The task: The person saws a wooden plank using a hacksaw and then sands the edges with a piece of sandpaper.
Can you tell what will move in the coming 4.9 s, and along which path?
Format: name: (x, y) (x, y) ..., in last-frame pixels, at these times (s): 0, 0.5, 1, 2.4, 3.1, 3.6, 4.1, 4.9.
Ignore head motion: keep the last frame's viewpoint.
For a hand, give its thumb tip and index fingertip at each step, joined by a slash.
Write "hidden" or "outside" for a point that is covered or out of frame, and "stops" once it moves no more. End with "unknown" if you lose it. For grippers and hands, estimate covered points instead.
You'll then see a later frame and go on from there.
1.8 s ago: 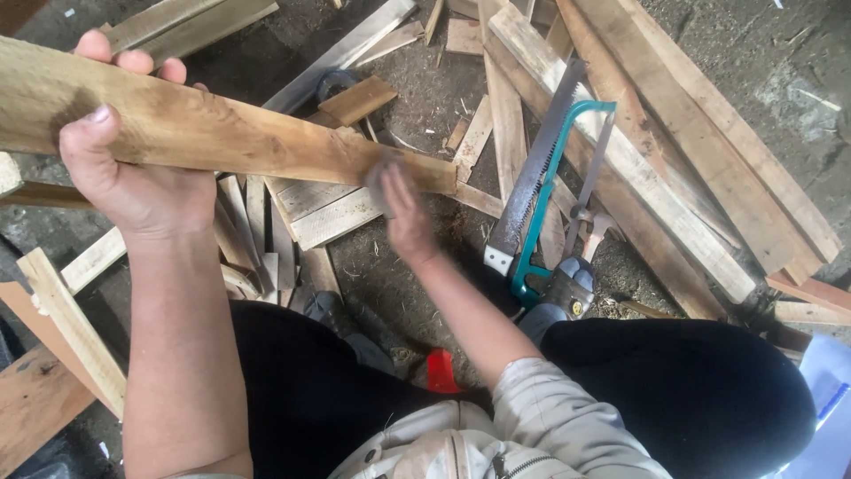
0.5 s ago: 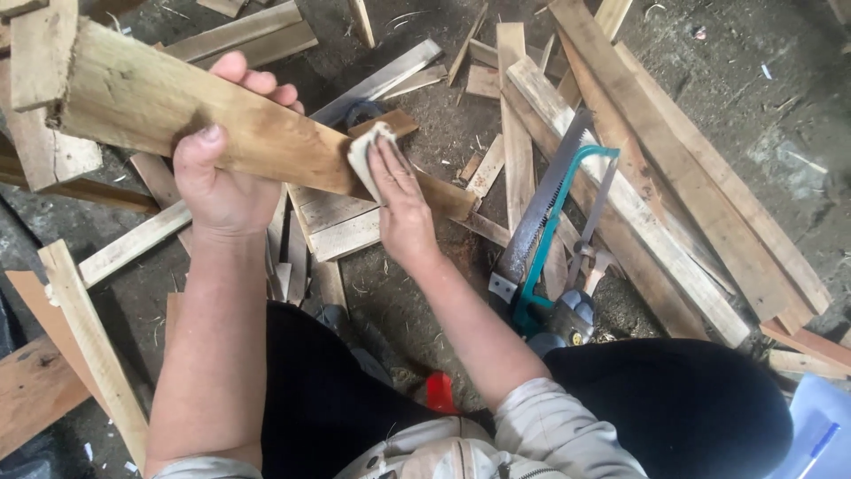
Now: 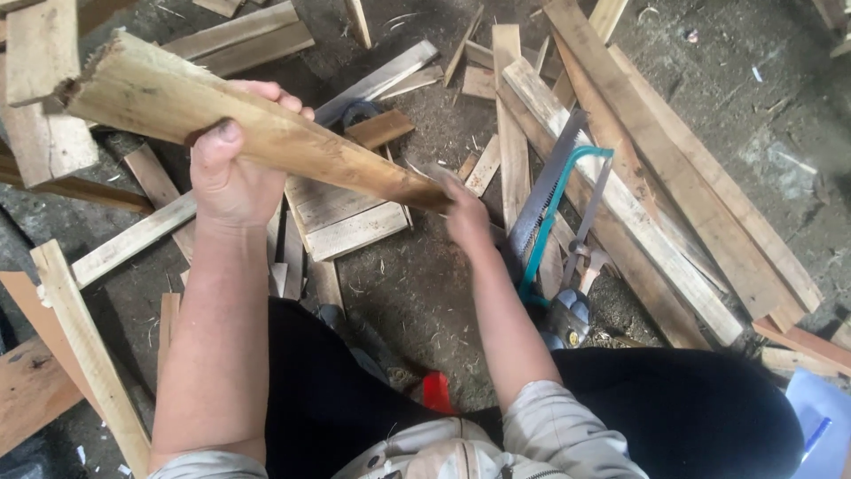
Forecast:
long wooden plank: (259, 133) (240, 132) (245, 132) (290, 152) (161, 193) (142, 193) (183, 171) (208, 172)
piece of sandpaper: (432, 178) (435, 207) (435, 197) (428, 180) (469, 207) (462, 210) (335, 185) (318, 187)
left hand: (235, 135)/(265, 88) (175, 90)/(162, 50) (189, 95)/(177, 52) (259, 168)/(296, 72) outside outside (161, 152)/(107, 89) (39, 154)/(57, 98)
right hand: (457, 210)/(444, 175) (458, 229)/(436, 202) (450, 220)/(435, 194) (457, 211)/(428, 181) (479, 226)/(475, 202) (472, 228)/(465, 204) (370, 220)/(351, 198) (367, 215)/(334, 186)

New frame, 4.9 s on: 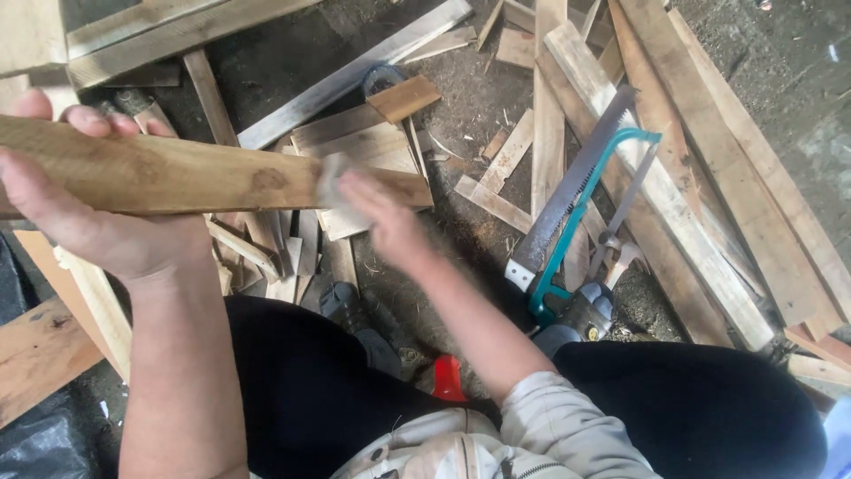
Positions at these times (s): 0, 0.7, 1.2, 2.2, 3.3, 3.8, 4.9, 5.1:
long wooden plank: (206, 178) (196, 189) (199, 186) (177, 179) (212, 196) (266, 156) (273, 149) (265, 155)
piece of sandpaper: (332, 180) (413, 190) (399, 193) (374, 181) (459, 203) (490, 228) (441, 139) (387, 146)
left hand: (1, 170)/(26, 95) (28, 183)/(50, 114) outside/(16, 108) (30, 157)/(42, 83) (55, 224)/(173, 186) (121, 128)/(210, 101) (175, 117)/(191, 48) (183, 127)/(202, 56)
right hand: (385, 210)/(350, 179) (431, 215)/(405, 179) (402, 213)/(394, 194) (392, 207)/(381, 181) (473, 211)/(472, 200) (510, 226)/(503, 213) (455, 187)/(441, 135) (413, 166)/(390, 131)

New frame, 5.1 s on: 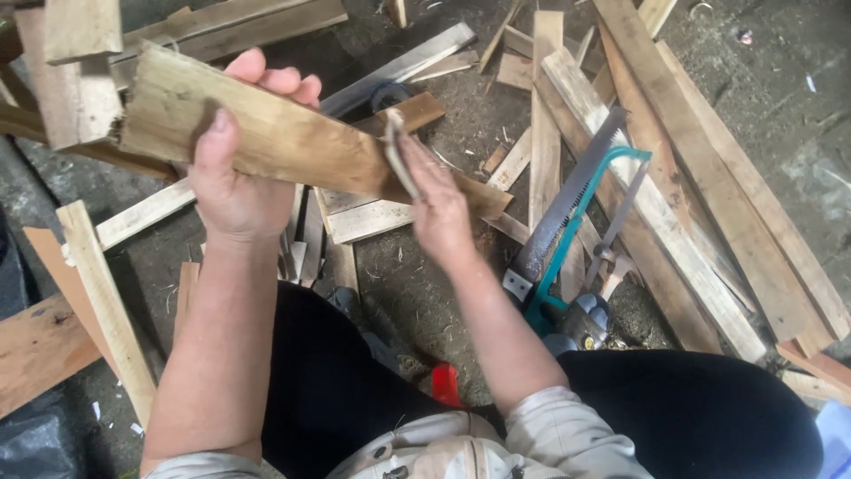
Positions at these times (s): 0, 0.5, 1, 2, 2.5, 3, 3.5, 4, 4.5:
long wooden plank: (299, 144) (292, 154) (290, 150) (281, 142) (281, 141) (290, 143) (292, 136) (321, 135) (322, 134)
piece of sandpaper: (396, 152) (431, 158) (485, 205) (378, 185) (402, 170) (488, 220) (451, 187) (413, 162) (453, 172)
left hand: (233, 115)/(254, 56) (234, 131)/(243, 67) (220, 118)/(220, 66) (225, 86)/(189, 99) (228, 90)/(112, 106) (254, 109)/(205, 66) (220, 107)/(218, 60) (255, 116)/(277, 57) (265, 115)/(286, 57)
right hand: (420, 171)/(400, 138) (435, 181)/(430, 151) (487, 242)/(481, 199) (399, 200)/(390, 171) (413, 188)/(413, 149) (494, 232)/(489, 203) (462, 209)/(452, 174) (428, 180)/(425, 152) (458, 201)/(460, 161)

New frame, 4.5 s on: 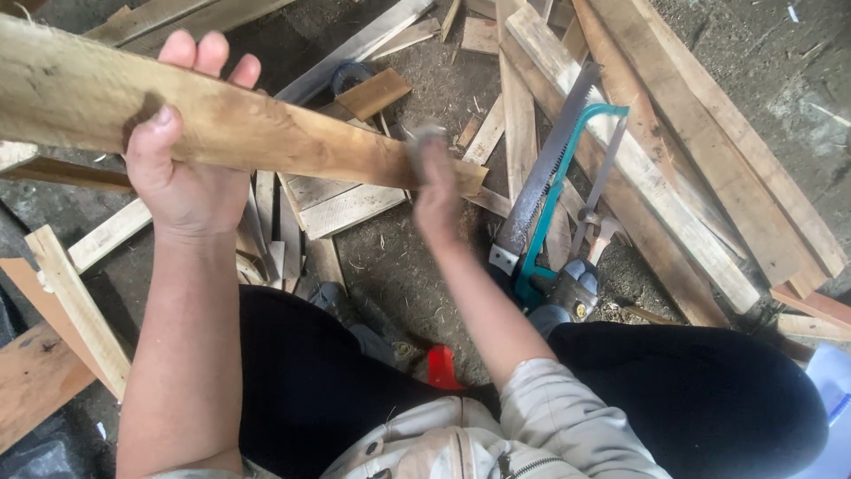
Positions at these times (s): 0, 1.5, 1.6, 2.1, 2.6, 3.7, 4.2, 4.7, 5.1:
long wooden plank: (246, 130) (214, 141) (209, 142) (209, 144) (205, 149) (225, 141) (244, 133) (256, 152) (255, 139)
piece of sandpaper: (423, 150) (432, 140) (431, 141) (431, 137) (436, 142) (375, 149) (368, 131) (482, 185) (438, 137)
left hand: (169, 115)/(181, 42) (216, 150)/(176, 68) (216, 154)/(175, 70) (226, 161)/(179, 77) (217, 155)/(172, 78) (197, 126)/(156, 66) (179, 124)/(151, 51) (200, 150)/(199, 69) (172, 125)/(163, 57)
right hand: (431, 181)/(428, 137) (427, 169)/(425, 159) (427, 168)/(425, 162) (429, 166)/(428, 162) (431, 171)/(431, 163) (389, 180)/(373, 160) (386, 158)/(369, 137) (488, 192)/(488, 175) (435, 170)/(437, 136)

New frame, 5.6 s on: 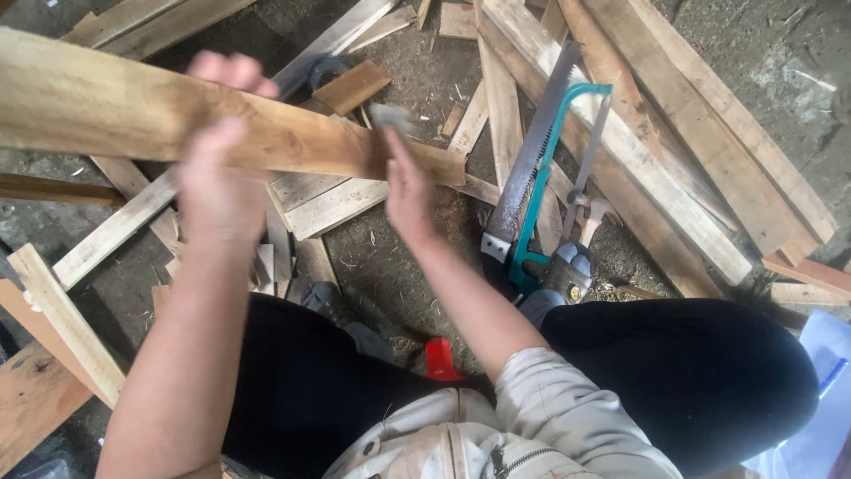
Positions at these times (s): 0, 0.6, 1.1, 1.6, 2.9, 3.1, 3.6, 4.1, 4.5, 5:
long wooden plank: (237, 126) (227, 148) (170, 150) (160, 110) (153, 143) (162, 134) (151, 135) (172, 117) (162, 114) (166, 106)
piece of sandpaper: (387, 125) (514, 155) (528, 108) (497, 113) (445, 143) (350, 118) (402, 139) (426, 160) (367, 143) (349, 117)
left hand: (244, 129)/(220, 63) outside outside/(27, 95) (79, 121)/(188, 51) (26, 135)/(104, 77) (43, 123)/(113, 63) (68, 128)/(101, 44) (233, 161)/(90, 45) (192, 115)/(105, 78) (194, 108)/(123, 86)
right hand: (392, 158)/(394, 124) (504, 155)/(513, 132) (532, 127)/(546, 97) (506, 124)/(517, 96) (442, 178)/(436, 143) (371, 160)/(358, 127) (408, 176)/(400, 139) (436, 190)/(428, 170) (386, 170)/(369, 138) (373, 159)/(355, 123)

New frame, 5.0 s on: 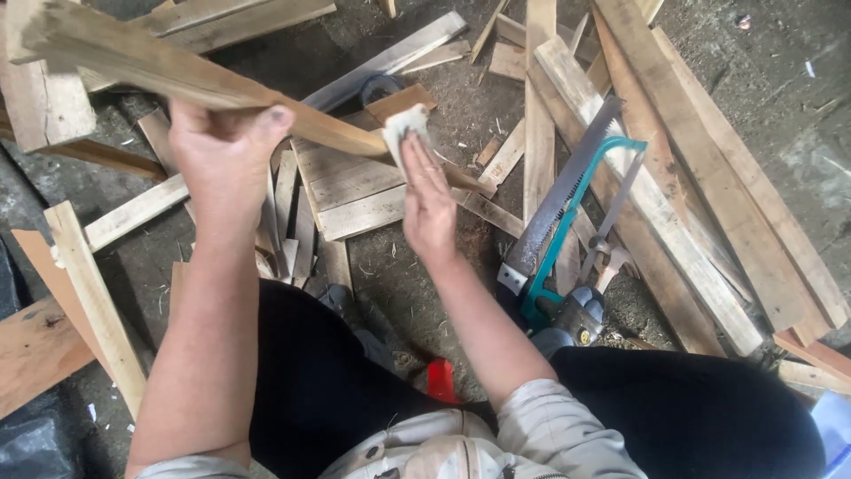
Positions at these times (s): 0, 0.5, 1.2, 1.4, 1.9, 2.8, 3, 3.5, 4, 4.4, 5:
long wooden plank: (259, 102) (264, 122) (277, 142) (275, 140) (279, 119) (258, 117) (244, 140) (252, 132) (255, 136) (244, 139) (261, 142)
piece of sandpaper: (404, 133) (400, 145) (435, 141) (403, 140) (417, 144) (408, 159) (481, 152) (398, 154) (447, 139) (516, 143) (462, 166)
left hand: (283, 108)/(227, 80) (315, 128)/(300, 91) (324, 176)/(326, 115) (330, 179)/(326, 99) (333, 159)/(322, 82) (393, 154)/(377, 138) (327, 141)/(336, 111) (288, 110)/(304, 88) (287, 118)/(302, 92) (274, 125)/(290, 108) (323, 139)/(309, 76)
right hand: (419, 174)/(410, 140) (406, 178)/(393, 146) (437, 179)/(429, 146) (411, 174)/(406, 147) (421, 166)/(411, 145) (420, 185)/(410, 156) (478, 180)/(475, 156) (413, 186)/(399, 156) (449, 164)/(452, 135) (511, 164)/(518, 135) (488, 176)/(503, 163)

